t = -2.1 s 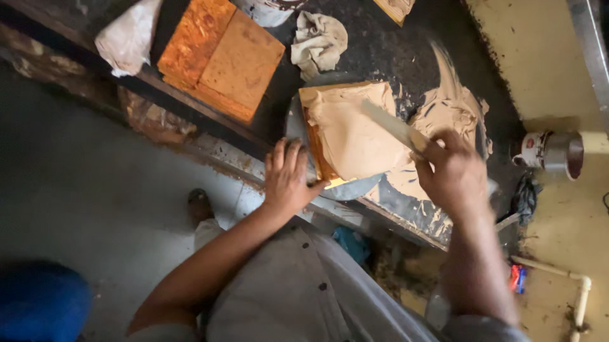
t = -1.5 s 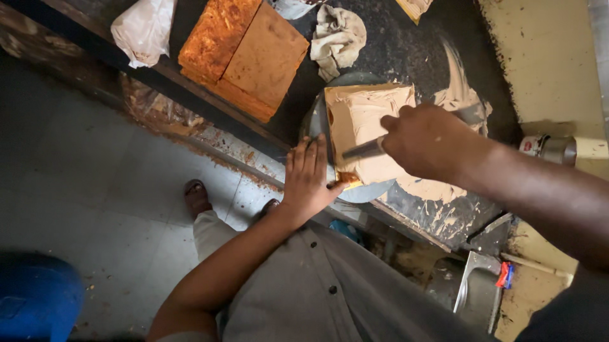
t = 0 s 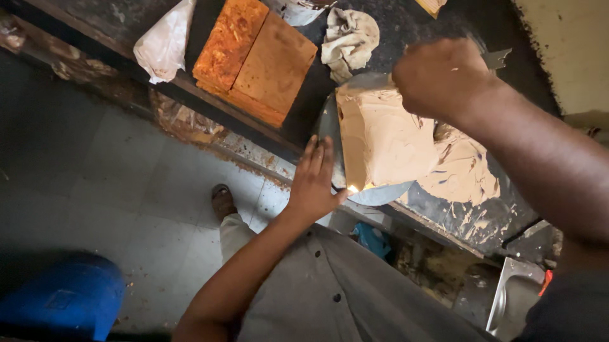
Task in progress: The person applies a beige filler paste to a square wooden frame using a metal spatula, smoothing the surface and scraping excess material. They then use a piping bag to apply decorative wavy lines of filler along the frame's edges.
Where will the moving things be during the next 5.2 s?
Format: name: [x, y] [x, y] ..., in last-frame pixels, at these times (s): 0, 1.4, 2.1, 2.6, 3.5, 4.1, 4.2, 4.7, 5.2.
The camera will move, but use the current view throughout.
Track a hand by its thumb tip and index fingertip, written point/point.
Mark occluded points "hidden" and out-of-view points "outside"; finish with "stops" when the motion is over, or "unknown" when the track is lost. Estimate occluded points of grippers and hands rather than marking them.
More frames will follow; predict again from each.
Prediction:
metal spatula: [385, 82] [385, 160] [390, 85] [388, 125] [489, 186] [421, 210] [430, 222] [387, 168] [404, 143]
square beige frosted cake on gold board: [383, 136] [383, 136] [383, 136] [383, 136] [406, 150] [412, 156] [412, 158] [417, 160] [402, 171]
round grey turntable: [377, 141] [381, 144] [382, 146] [382, 143] [375, 143] [377, 147] [376, 149] [389, 155] [386, 156]
left hand: [349, 194]/[327, 138] [351, 194]/[331, 140] [348, 195]/[328, 138] [349, 193]/[330, 138] [347, 212]/[342, 183] [358, 213]/[343, 171] [357, 213]/[344, 171] [373, 212]/[344, 163] [369, 210]/[339, 162]
right hand: [418, 88]/[414, 84] [425, 167]/[417, 157] [420, 94]/[419, 92] [422, 125]/[422, 121] [477, 194]/[486, 202] [430, 220]/[424, 220] [436, 227]/[428, 227] [409, 203]/[410, 198] [433, 157]/[434, 155]

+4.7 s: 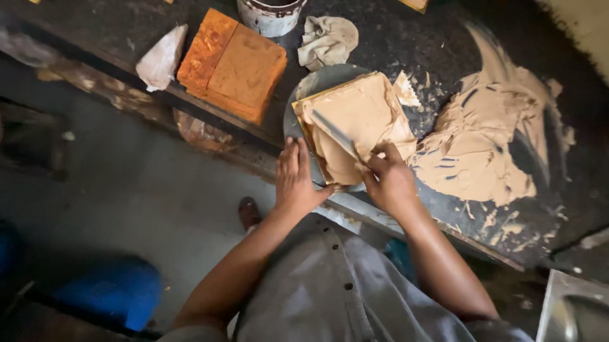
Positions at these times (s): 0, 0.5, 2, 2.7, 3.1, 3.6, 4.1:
metal spatula: [343, 141] [331, 104] [330, 127] [332, 88] [336, 151] [342, 168] [334, 165]
square beige frosted cake on gold board: [356, 123] [334, 132] stops
round grey turntable: [343, 128] [337, 128] [342, 132] [338, 127] [341, 129] [349, 137] [347, 140]
left hand: [338, 187]/[298, 139] [332, 184]/[292, 138] [324, 195]/[298, 134] [321, 190]/[295, 132] [325, 193]/[296, 132] [323, 200]/[300, 135] [319, 201]/[299, 135]
right hand: [370, 174]/[370, 168] [356, 112]/[359, 111] [358, 130]/[359, 126] [364, 85]/[360, 82] [365, 138]/[352, 138] [374, 177]/[374, 171] [367, 172]/[366, 167]

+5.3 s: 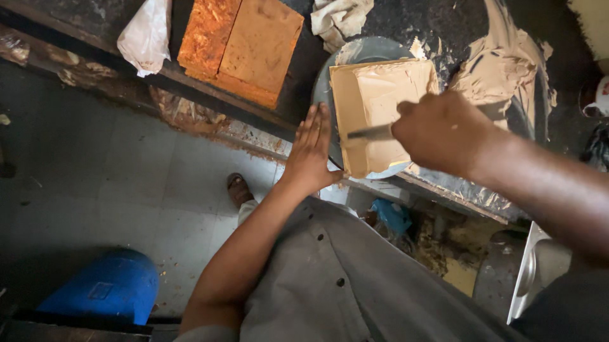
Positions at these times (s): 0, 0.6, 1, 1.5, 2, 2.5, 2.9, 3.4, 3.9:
metal spatula: [383, 131] [380, 107] [365, 159] [360, 149] [346, 116] [376, 156] [392, 126] [372, 165] [363, 94]
square beige frosted cake on gold board: [383, 112] [379, 124] [385, 107] [372, 102] [361, 120] [368, 113] [371, 118] [373, 113] [369, 115]
left hand: [343, 175]/[323, 109] [336, 178]/[319, 108] [324, 163]/[324, 150] [314, 152]/[313, 129] [309, 149]/[315, 136] [299, 148]/[312, 139] [302, 149]/[312, 136] [298, 145]/[309, 132] [304, 147]/[314, 134]
right hand: [423, 135]/[422, 134] [420, 126]/[405, 112] [402, 167]/[401, 162] [403, 153]/[401, 148] [406, 125]/[391, 116] [416, 156]/[410, 150] [435, 136]/[418, 122] [416, 180]/[412, 172] [405, 104]/[405, 102]

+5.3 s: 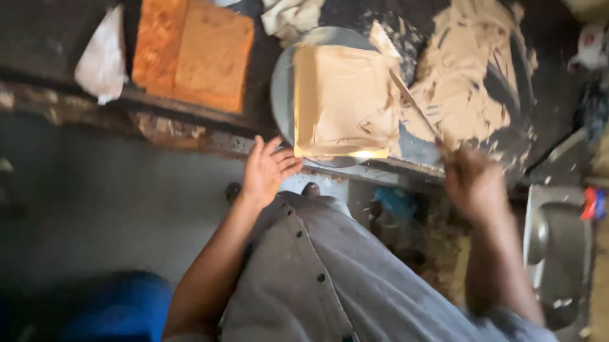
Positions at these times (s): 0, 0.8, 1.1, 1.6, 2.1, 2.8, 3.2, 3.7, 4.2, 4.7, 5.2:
metal spatula: [419, 109] [399, 168] [403, 185] [468, 156] [389, 141] [424, 149] [450, 154] [414, 139] [415, 116] [342, 133] [324, 102]
square beige frosted cake on gold board: [346, 102] [366, 109] [363, 103] [345, 89] [335, 93] [336, 97] [373, 105] [344, 104] [338, 105] [328, 98] [327, 96]
round grey turntable: [335, 98] [326, 103] [323, 99] [308, 89] [303, 92] [306, 95] [326, 98] [321, 91] [334, 91] [337, 87] [335, 86]
left hand: [257, 137]/[289, 137] [296, 160]/[310, 174] [296, 158]/[315, 169] [287, 148]/[297, 159] [269, 148]/[286, 160] [261, 151]/[275, 156] [335, 169]/[330, 164] [329, 168]/[294, 153] [334, 167]/[298, 139] [335, 159]/[300, 134] [335, 160]/[300, 132]
right hand: [443, 155]/[446, 152] [409, 195]/[404, 191] [426, 206]/[418, 209] [461, 181]/[464, 162] [397, 172]/[394, 154] [434, 178]/[434, 173] [455, 180]/[455, 183] [440, 162]/[432, 163] [456, 137]/[456, 133] [377, 130]/[378, 126] [362, 92]/[357, 87]

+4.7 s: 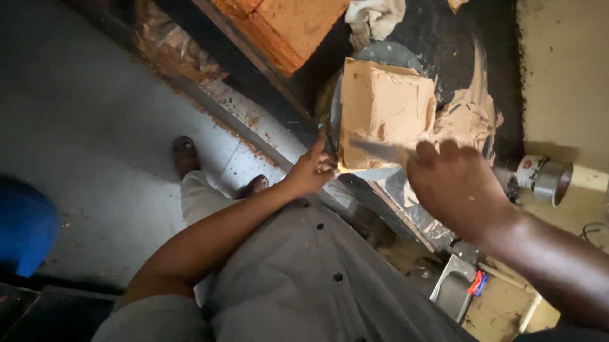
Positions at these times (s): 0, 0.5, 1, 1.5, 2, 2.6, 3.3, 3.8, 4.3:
metal spatula: [390, 152] [392, 115] [392, 97] [400, 86] [390, 128] [391, 139] [406, 115] [412, 96] [377, 138]
square beige frosted cake on gold board: [386, 114] [389, 111] [389, 111] [389, 111] [389, 111] [389, 111] [399, 116] [394, 113] [397, 107]
left hand: [337, 172]/[321, 128] [338, 172]/[323, 127] [338, 171]/[325, 127] [339, 173]/[324, 128] [337, 173]/[324, 126] [331, 171]/[326, 129] [329, 165]/[330, 136] [324, 152]/[331, 138] [324, 141]/[330, 129]
right hand: [428, 171]/[427, 168] [436, 129]/[431, 122] [436, 110]/[444, 110] [436, 99]/[445, 97] [434, 148]/[430, 144] [432, 167]/[426, 156] [448, 148]/[442, 134] [441, 129]/[446, 126] [422, 159]/[421, 152]

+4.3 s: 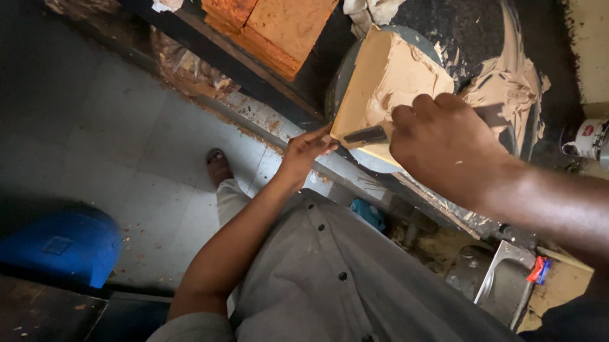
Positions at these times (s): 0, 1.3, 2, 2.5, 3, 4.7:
metal spatula: [375, 134] [490, 191] [387, 132] [476, 187] [451, 220] [415, 185]
square beige frosted cake on gold board: [392, 95] [420, 106] [404, 96] [430, 109] [426, 116] [431, 118]
left hand: [328, 140]/[334, 126] [304, 109]/[324, 120] [294, 117]/[322, 114] [296, 119]/[319, 111] [309, 111]/[325, 112] [311, 121]/[324, 115]
right hand: [425, 148]/[424, 140] [503, 226]/[507, 219] [424, 141]/[425, 139] [511, 198]/[506, 196] [440, 224]/[447, 217] [413, 199]/[415, 200]

